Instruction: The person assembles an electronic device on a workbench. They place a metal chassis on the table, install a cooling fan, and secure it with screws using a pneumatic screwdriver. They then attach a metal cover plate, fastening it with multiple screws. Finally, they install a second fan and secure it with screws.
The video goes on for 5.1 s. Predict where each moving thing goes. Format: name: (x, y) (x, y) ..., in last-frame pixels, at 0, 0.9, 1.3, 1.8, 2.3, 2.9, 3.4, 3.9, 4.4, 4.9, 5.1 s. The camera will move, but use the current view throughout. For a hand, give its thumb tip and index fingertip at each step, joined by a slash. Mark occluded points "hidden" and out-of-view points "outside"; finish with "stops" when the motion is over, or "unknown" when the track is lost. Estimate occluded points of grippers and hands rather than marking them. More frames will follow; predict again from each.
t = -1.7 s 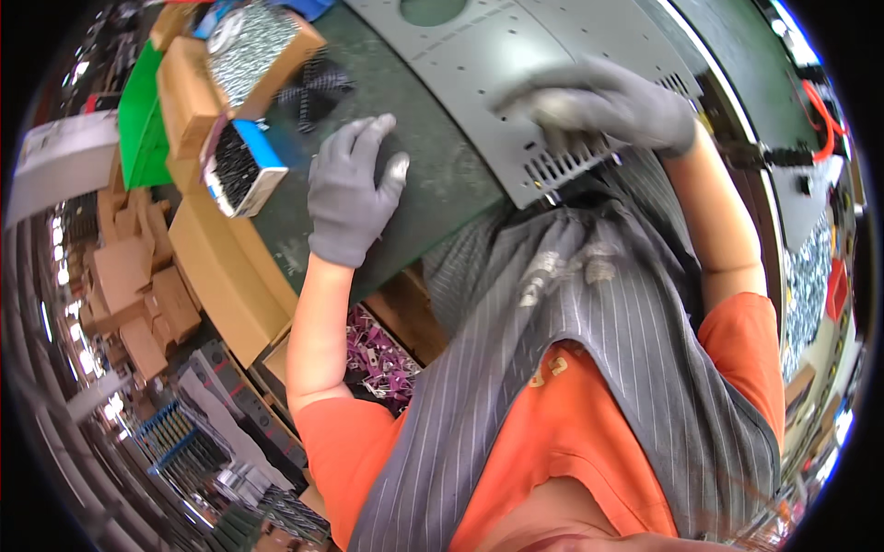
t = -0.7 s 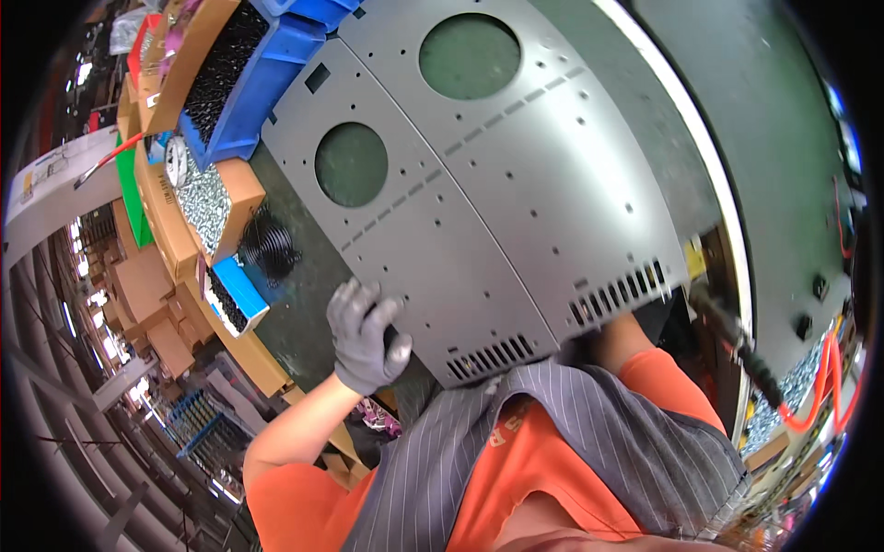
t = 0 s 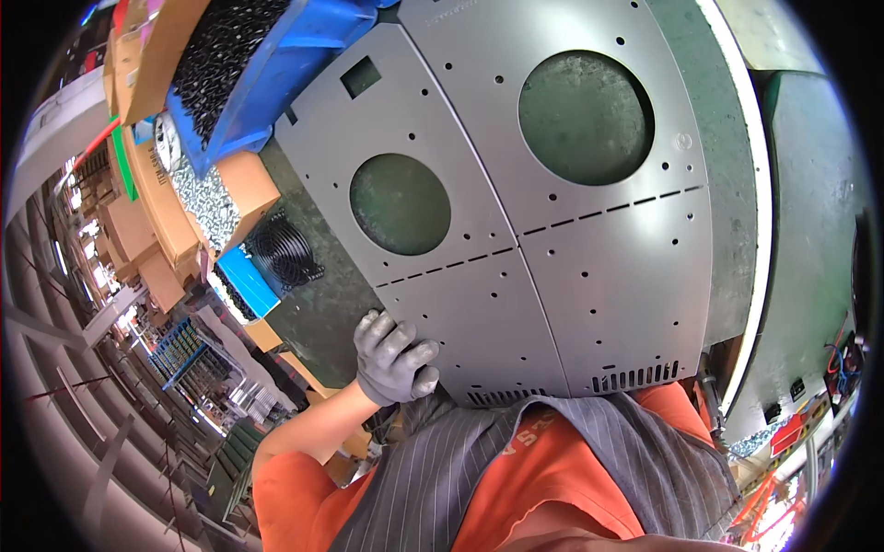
gray metal panel with round hole: (442, 262) (442, 262) (469, 278) (465, 262) stops
gray metal panel with round hole: (608, 214) (608, 214) (629, 222) (630, 209) (625, 233) stops
left hand: (437, 369)/(431, 345) (436, 346)/(425, 316) (502, 384)/(474, 344) (507, 381)/(481, 340) (486, 354)/(468, 312) (491, 358)/(484, 322) (491, 358)/(487, 321) (493, 369)/(491, 331) (491, 367)/(489, 329) (489, 365)/(489, 325) (487, 359)/(485, 320)
right hand: (610, 249)/(619, 241) (599, 373)/(600, 353) (649, 323)/(705, 291) (653, 314)/(702, 289) (441, 5)/outside outside outside outside outside unknown

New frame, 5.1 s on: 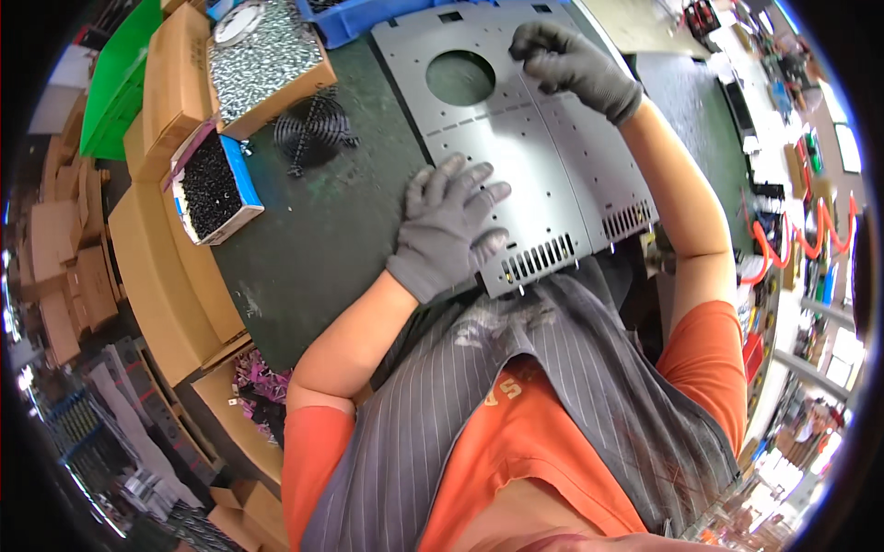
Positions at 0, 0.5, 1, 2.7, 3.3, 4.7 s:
pneumatic screwdriver: (732, 282) (732, 282) (732, 282) (732, 282) (732, 282) (763, 324)
black rubber foot: hidden hidden (589, 150) (603, 138) stops
black rubber foot: hidden hidden (563, 199) (596, 190) (588, 189) (588, 189)
left hand: (504, 238)/(503, 188) (508, 205)/(504, 126) (530, 187)/(531, 133) (567, 159)/(560, 147) (278, 46)/(268, 32) (220, 38)/(226, 33)
right hand: (529, 67)/(518, 47) (537, 189)/(544, 114) (565, 210)/(601, 137) (603, 200)/(607, 191) (634, 277)/(621, 281) (785, 320)/(806, 267)

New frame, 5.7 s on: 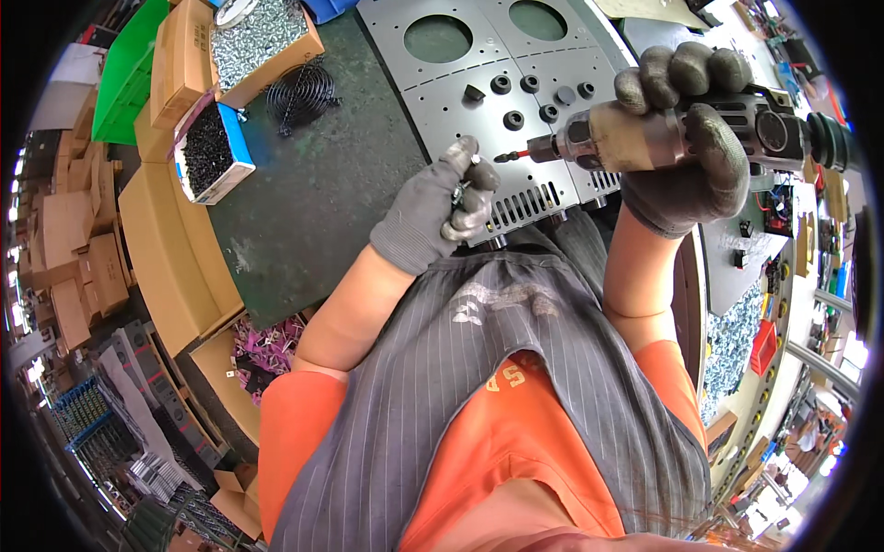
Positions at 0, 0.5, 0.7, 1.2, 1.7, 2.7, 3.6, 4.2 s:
pneumatic screwdriver: (684, 135) (700, 158) (712, 174) (718, 154) (697, 107) outside outside (710, 136)
black rubber foot: (472, 94) (472, 94) (472, 94) (472, 94) (473, 84) (415, 101) stops
handful of silver screws: (461, 190) (482, 195) (488, 197) (508, 224) hidden hidden hidden (456, 192)
left hand: (462, 141)/(483, 179) (484, 145)/(503, 184) (494, 147)/(507, 188) (530, 176)/(531, 222) (468, 101)/(476, 74) (439, 106)/(421, 94) (399, 82)/(393, 72) (463, 150)/(483, 143)
right hand: (705, 139)/(721, 61) (717, 165)/(743, 103) (712, 186)/(743, 124) (736, 200)/(720, 108) (688, 117)/(651, 42) (401, 15)/outside outside (683, 119)/(637, 18)

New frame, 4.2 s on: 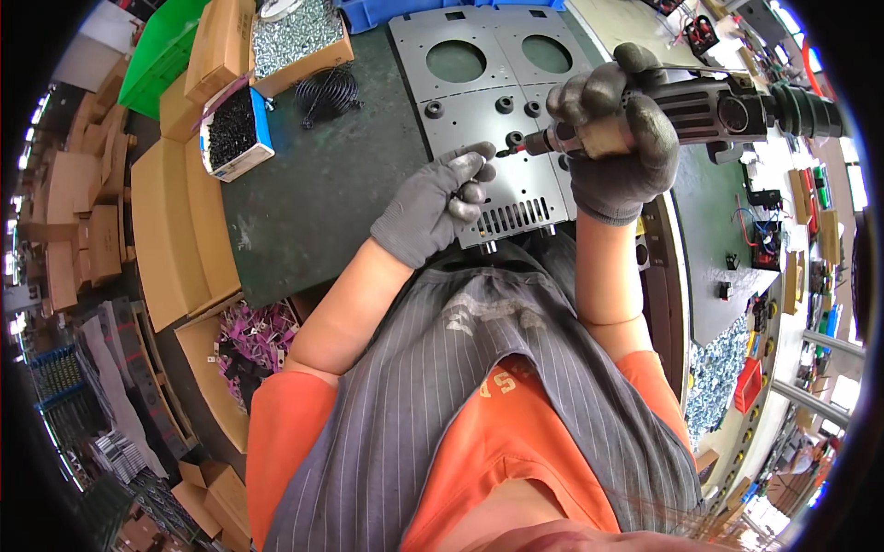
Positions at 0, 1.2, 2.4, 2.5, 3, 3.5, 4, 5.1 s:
pneumatic screwdriver: (663, 117) (632, 40) (593, 20) (637, 41) (693, 128) (696, 114) (627, 31) (658, 60)
black rubber foot: (532, 109) (532, 109) (532, 109) (532, 109) (532, 109) (532, 109) (530, 94) (540, 92)
handful of silver screws: (456, 196) hidden (440, 141) (460, 150) (503, 171) hidden hidden (458, 142)
left hand: (467, 158)/(486, 154) (506, 108)/(499, 94) (450, 108)/(466, 104) (471, 115)/(486, 115) (509, 124)/(527, 156) (528, 112)/(519, 104) (535, 103)/(525, 92) (468, 104)/(476, 99)
right hand: (653, 122)/(618, 42) (602, 34)/(596, 16) (565, 22)/(548, 16) (607, 49)/(576, 25) (673, 125)/(653, 59) (689, 104)/(669, 65) (599, 27)/(594, 13) (646, 57)/(610, 39)

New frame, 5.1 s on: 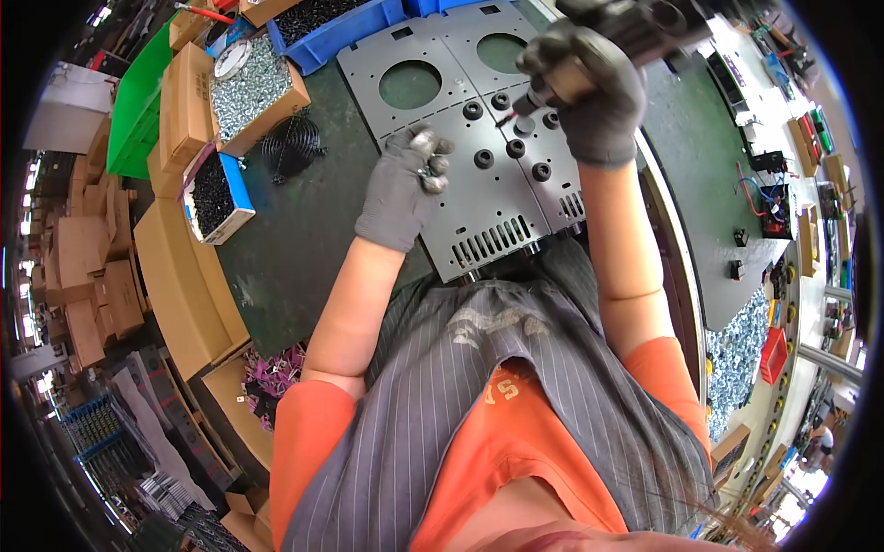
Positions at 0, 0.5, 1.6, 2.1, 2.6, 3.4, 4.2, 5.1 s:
pneumatic screwdriver: (615, 44) (710, 167) (640, 25) (605, 8) outside (720, 191) (722, 189) (697, 143)
black rubber foot: (551, 120) (551, 120) (555, 81) (560, 83) stops
black rubber foot: (541, 171) (541, 171) (541, 171) (541, 171) (541, 171) (541, 171) (541, 171) (617, 186)
handful of silver screws: (424, 172) (481, 215) hidden hidden (453, 95) (489, 216) hidden hidden
left hand: (426, 131)/(434, 123) (488, 166)/(514, 167) (561, 88)/(552, 78) (561, 91)/(553, 80) (460, 68)/(477, 64) (493, 176)/(519, 171) (531, 177)/(533, 146) (617, 190)/(611, 175)
right hand: (599, 44)/(555, 31) (690, 182)/(663, 86) (617, 19)/(612, 7) (570, 13)/(568, 4) (561, 11)/outside (708, 193)/(692, 94) (724, 188)/(704, 132) (665, 143)/(674, 114)

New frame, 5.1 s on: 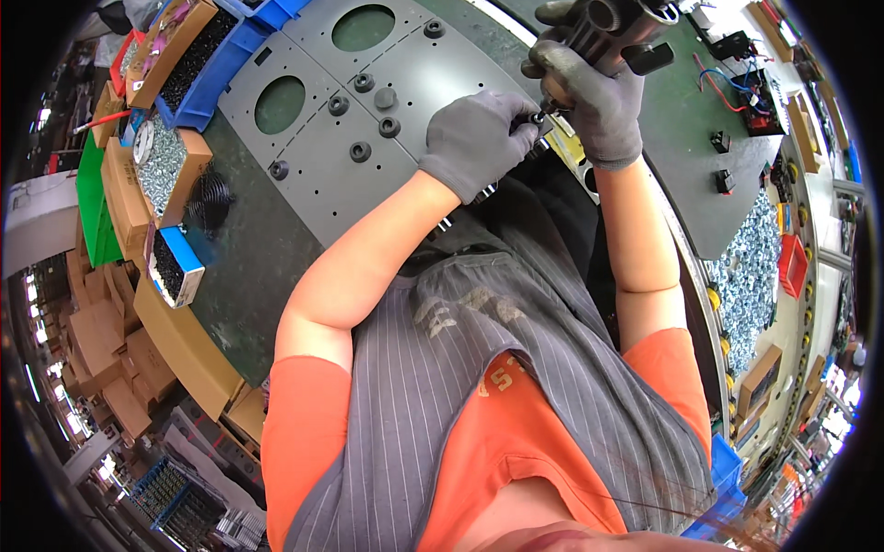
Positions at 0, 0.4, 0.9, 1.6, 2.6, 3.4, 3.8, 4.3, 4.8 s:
pneumatic screwdriver: (601, 39) (581, 36) (573, 29) (630, 139) (650, 125) (511, 81) (492, 69) (576, 120) (552, 187)
black rubber foot: (389, 127) (389, 127) (389, 127) (389, 127) (392, 123) (458, 181) (457, 178) (457, 178) hidden
handful of silver screws: hidden hidden (405, 143) (426, 206) hidden hidden hidden (398, 224) (406, 247)
left hand: (535, 127)/(526, 111) (536, 122)/(525, 111) (407, 106)/(431, 91) (421, 160)/(461, 154) (407, 135)/(387, 112) (473, 189)/(454, 173) (413, 145)/(417, 129) (386, 166)/(421, 203) (400, 188)/(439, 229)
right hand: (550, 54)/(560, 14) (538, 54)/(538, 22) (532, 36)/outside (614, 150)/(548, 9) (659, 118)/(604, 35) (447, 127)/(445, 80) (440, 113)/(420, 67) (556, 136)/(479, 15) (561, 198)/(458, 50)

